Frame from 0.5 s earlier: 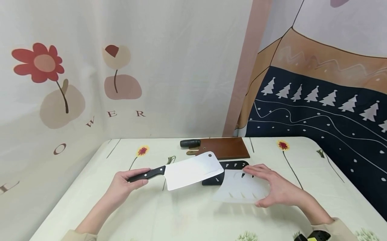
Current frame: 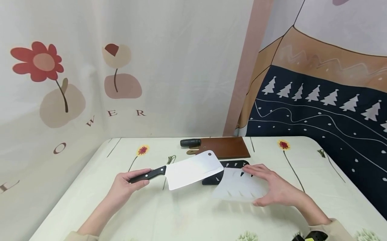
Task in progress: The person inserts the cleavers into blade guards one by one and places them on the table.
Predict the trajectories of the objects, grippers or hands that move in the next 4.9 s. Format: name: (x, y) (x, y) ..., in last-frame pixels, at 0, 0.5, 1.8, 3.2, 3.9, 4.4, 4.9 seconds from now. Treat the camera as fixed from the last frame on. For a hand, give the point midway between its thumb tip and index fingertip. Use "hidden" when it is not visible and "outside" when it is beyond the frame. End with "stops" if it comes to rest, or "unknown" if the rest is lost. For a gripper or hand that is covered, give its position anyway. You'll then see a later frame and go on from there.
steel cleaver with black handle: (181, 173) (181, 171) (179, 184) (181, 183) (189, 185) (191, 190) (198, 187)
translucent white blade guard: (241, 185) (234, 179) (240, 182) (235, 183) (230, 188) (229, 193) (229, 189)
left hand: (144, 177) (145, 177) (142, 181) (145, 177) (153, 179) (156, 182) (162, 181)
right hand: (241, 186) (237, 180) (242, 181) (235, 183) (232, 187) stops

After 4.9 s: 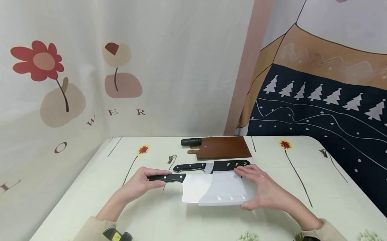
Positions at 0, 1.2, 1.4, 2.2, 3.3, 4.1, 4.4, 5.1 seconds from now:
steel cleaver with black handle: (198, 187) (206, 184) (206, 184) (212, 187) (218, 188) (223, 201) (222, 205) (223, 205)
translucent white blade guard: (229, 189) (229, 185) (230, 186) (230, 191) (234, 189) (237, 201) (237, 205) (238, 205)
left hand: (163, 180) (170, 177) (171, 179) (178, 181) (182, 183) (180, 198) (178, 203) (180, 201)
right hand: (232, 188) (231, 185) (232, 186) (230, 190) (235, 189) (236, 201) (236, 207) (237, 206)

